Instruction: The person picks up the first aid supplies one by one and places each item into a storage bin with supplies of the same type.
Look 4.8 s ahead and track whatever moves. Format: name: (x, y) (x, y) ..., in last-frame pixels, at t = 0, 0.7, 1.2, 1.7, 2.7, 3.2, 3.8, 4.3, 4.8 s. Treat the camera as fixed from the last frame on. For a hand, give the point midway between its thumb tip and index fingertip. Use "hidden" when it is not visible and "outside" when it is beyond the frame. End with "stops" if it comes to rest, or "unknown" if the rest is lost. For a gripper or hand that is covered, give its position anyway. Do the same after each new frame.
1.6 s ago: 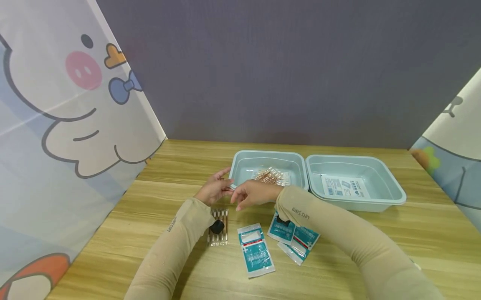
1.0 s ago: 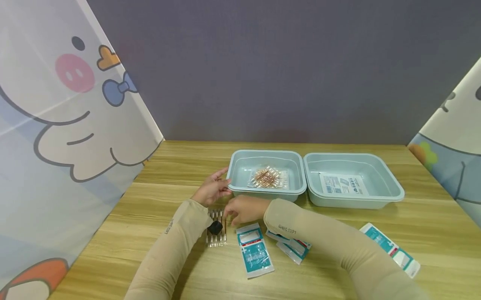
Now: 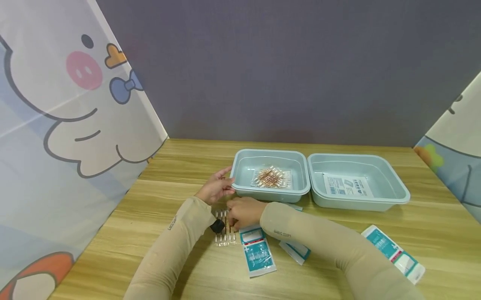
clear packet of cotton swabs: (225, 228) (237, 231) (241, 231) (245, 233) (241, 225) (248, 217) (245, 213) (249, 195) (252, 183)
right hand: (232, 234) (235, 228) (238, 230) (248, 233) (245, 224) (249, 218) (249, 208) (255, 190) (259, 178)

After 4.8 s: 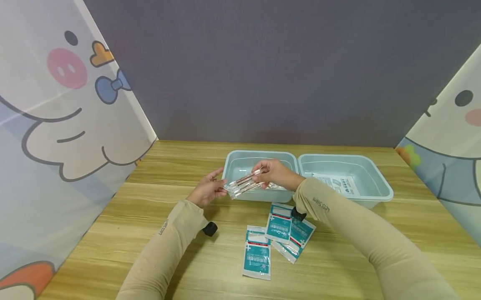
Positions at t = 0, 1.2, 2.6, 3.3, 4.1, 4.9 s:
clear packet of cotton swabs: (245, 184) (249, 164) (253, 154) (256, 167) (252, 177) (252, 177)
right hand: (252, 179) (251, 160) (258, 151) (261, 161) (289, 159) (310, 176)

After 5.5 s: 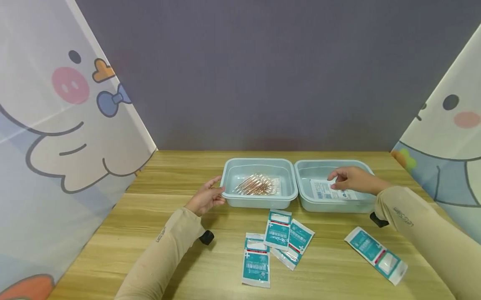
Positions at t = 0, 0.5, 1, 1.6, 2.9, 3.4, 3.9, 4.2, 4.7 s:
left hand: (222, 185) (222, 186) (222, 186) (221, 186) (243, 210) (254, 236) (257, 254) (258, 246) (259, 248)
right hand: (334, 187) (357, 190) unknown

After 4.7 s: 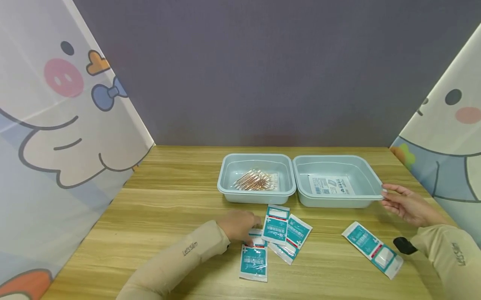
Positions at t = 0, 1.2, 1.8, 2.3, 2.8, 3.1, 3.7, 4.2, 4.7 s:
teal and white bandage packet: (254, 254) (256, 255) (285, 222) (292, 194) (300, 174) (306, 167) (312, 160) (313, 160) (316, 166)
left hand: (256, 243) (251, 240) (267, 220) (275, 197) (285, 173) (292, 167) (300, 160) (305, 159) (310, 164)

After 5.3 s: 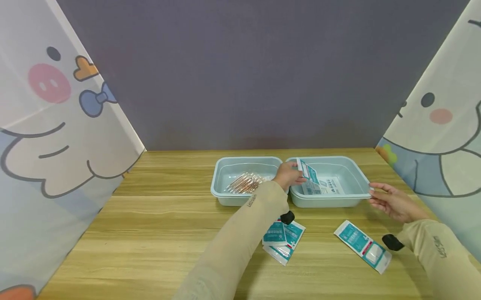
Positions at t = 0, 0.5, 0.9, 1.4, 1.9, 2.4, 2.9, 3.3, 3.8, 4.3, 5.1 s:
teal and white bandage packet: (307, 172) (307, 180) (313, 187) stops
left hand: (304, 169) (304, 170) (311, 175) (337, 211) (319, 242) (291, 246) (281, 241) (282, 240) (279, 239) (277, 241) (290, 218)

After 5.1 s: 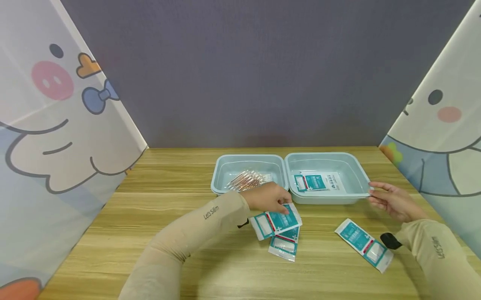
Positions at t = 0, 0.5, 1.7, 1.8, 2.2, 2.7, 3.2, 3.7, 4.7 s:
teal and white bandage packet: (275, 221) (286, 194) (298, 169) (299, 169) (301, 168) (307, 166) (311, 167) (307, 162) (306, 169)
left hand: (289, 216) (284, 182) (292, 157) (293, 157) (294, 157) (295, 158) (298, 161) (295, 156) (300, 166)

